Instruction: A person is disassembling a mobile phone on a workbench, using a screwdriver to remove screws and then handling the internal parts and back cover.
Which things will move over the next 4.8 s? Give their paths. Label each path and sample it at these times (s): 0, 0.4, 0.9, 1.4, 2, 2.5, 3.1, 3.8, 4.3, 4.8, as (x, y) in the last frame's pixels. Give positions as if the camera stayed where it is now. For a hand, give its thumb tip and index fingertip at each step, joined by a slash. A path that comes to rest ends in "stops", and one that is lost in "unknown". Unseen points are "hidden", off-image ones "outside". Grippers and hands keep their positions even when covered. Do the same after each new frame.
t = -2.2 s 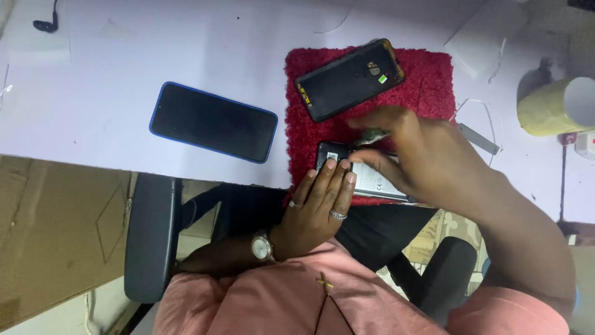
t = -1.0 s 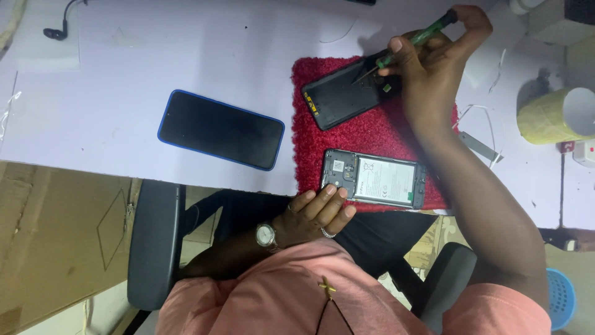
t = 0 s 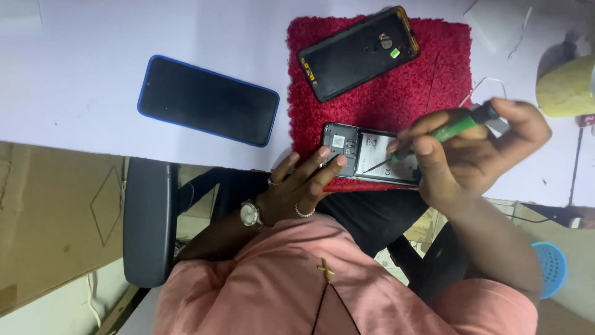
green-handled screwdriver: (437, 136) (426, 159) (415, 163) (387, 178) (386, 183) (380, 172) (376, 179) (374, 182) (371, 183) (378, 176)
left hand: (327, 190)/(334, 177) (333, 185)/(331, 186) (335, 175)/(327, 182) (341, 168)/(327, 181) (327, 188)/(328, 174) (330, 175)/(327, 176) (327, 177)/(328, 176) (323, 178)/(329, 177) (322, 174)/(330, 175) (318, 166)/(329, 175)
right hand: (421, 137)/(489, 111) (411, 159)/(474, 150) (395, 163)/(459, 155) (359, 195)/(402, 165) (364, 196)/(405, 180) (366, 192)/(384, 159) (352, 224)/(377, 185) (378, 195)/(370, 175) (385, 199)/(388, 196) (364, 189)/(384, 177)

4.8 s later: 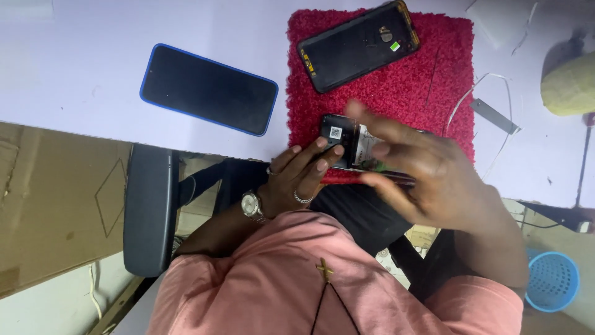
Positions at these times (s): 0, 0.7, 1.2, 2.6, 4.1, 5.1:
green-handled screwdriver: (374, 165) (377, 169) (473, 32) (423, 7) (409, 77) (405, 81)
left hand: (317, 158)/(327, 165) (322, 154)/(327, 165) (332, 166)/(330, 163) (334, 168)/(332, 163) (339, 127)/(303, 103) (344, 127)/(303, 103)
right hand: (360, 177)/(380, 165) (367, 182)/(358, 164) (426, 35)/outside (397, 1)/outside (372, 90)/(467, 36) (372, 93)/(463, 35)

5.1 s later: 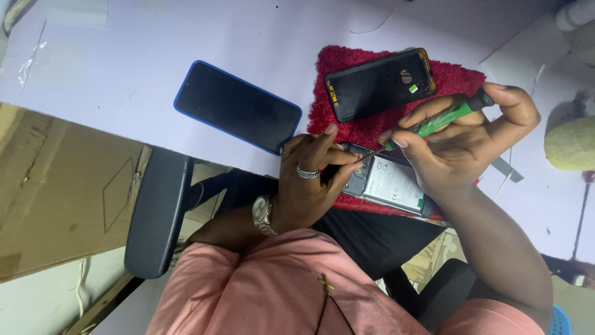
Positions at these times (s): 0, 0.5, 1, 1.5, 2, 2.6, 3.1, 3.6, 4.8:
green-handled screwdriver: (428, 127) (433, 136) (411, 148) (397, 157) (403, 164) (402, 169) (403, 172) (409, 167) (445, 68)
left hand: (361, 157)/(332, 133) (361, 174)/(328, 137) (364, 228)/(342, 190) (351, 183)/(343, 188) (353, 181)/(344, 188) (353, 177)/(346, 188) (347, 192)/(350, 187) (350, 207)/(350, 186) (354, 190)/(354, 187)
right hand: (394, 132)/(485, 96) (397, 142)/(483, 104) (382, 144)/(445, 122) (391, 174)/(410, 134) (380, 188)/(401, 147) (377, 194)/(403, 160) (378, 186)/(397, 171) (376, 173)/(387, 169) (438, 62)/(476, 58)

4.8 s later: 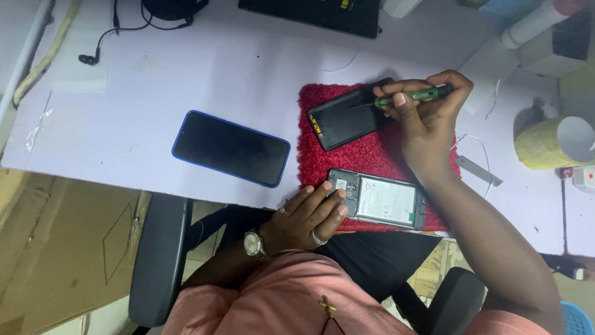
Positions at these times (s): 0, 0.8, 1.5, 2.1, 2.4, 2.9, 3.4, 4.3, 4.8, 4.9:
green-handled screwdriver: (405, 98) (407, 150) (383, 171) (381, 169) (380, 167) (382, 168) (384, 178) stops
left hand: (345, 213)/(343, 210) (342, 264)/(325, 222) (345, 261)/(336, 231) (346, 259)/(334, 230) (347, 259)/(332, 220) (353, 249)/(333, 212) (337, 201)/(311, 192) (336, 198)/(306, 192) (339, 199)/(304, 191) (344, 203)/(302, 198)
right hand: (399, 93)/(429, 87) (400, 147)/(431, 124) (374, 174)/(393, 152) (372, 172)/(390, 150) (370, 171)/(389, 149) (375, 170)/(395, 145) (380, 181)/(403, 157) (382, 185)/(406, 160) (381, 187)/(404, 162) (384, 181)/(405, 161)

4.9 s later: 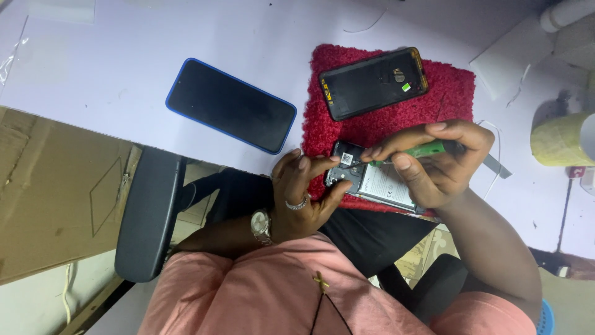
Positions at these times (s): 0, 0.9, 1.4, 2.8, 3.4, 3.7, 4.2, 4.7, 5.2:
green-handled screwdriver: (405, 154) (394, 155) (378, 172) (383, 162) (434, 55) (424, 57) (429, 63) (404, 129) (394, 131)
left hand: (352, 177)/(310, 166) (346, 207)/(319, 193) (344, 217)/(330, 210) (345, 204)/(345, 190) (344, 199)/(344, 190) (344, 196)/(345, 189) (345, 195)/(344, 190) stops
right hand: (403, 157)/(433, 136) (384, 158)/(407, 136) (359, 194)/(376, 169) (352, 184)/(370, 149) (422, 52)/(468, 34) (410, 59)/(456, 39) (413, 64)/(461, 43) (390, 141)/(422, 103) (381, 145)/(411, 110)

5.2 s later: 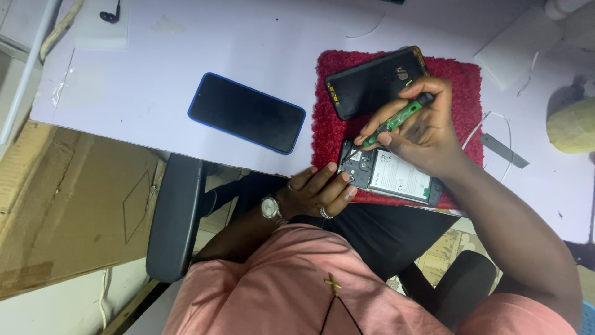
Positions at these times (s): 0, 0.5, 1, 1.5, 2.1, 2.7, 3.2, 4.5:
green-handled screwdriver: (392, 123) (393, 123) (388, 149) (379, 159) (371, 154) (368, 157) (371, 147) hidden
right hand: (381, 137)/(406, 101) (382, 138)/(406, 101) (372, 159)/(399, 129) (359, 168)/(386, 146) (370, 167)/(367, 129) (356, 167)/(347, 151) (361, 158)/(363, 129) (356, 169)/(362, 169)

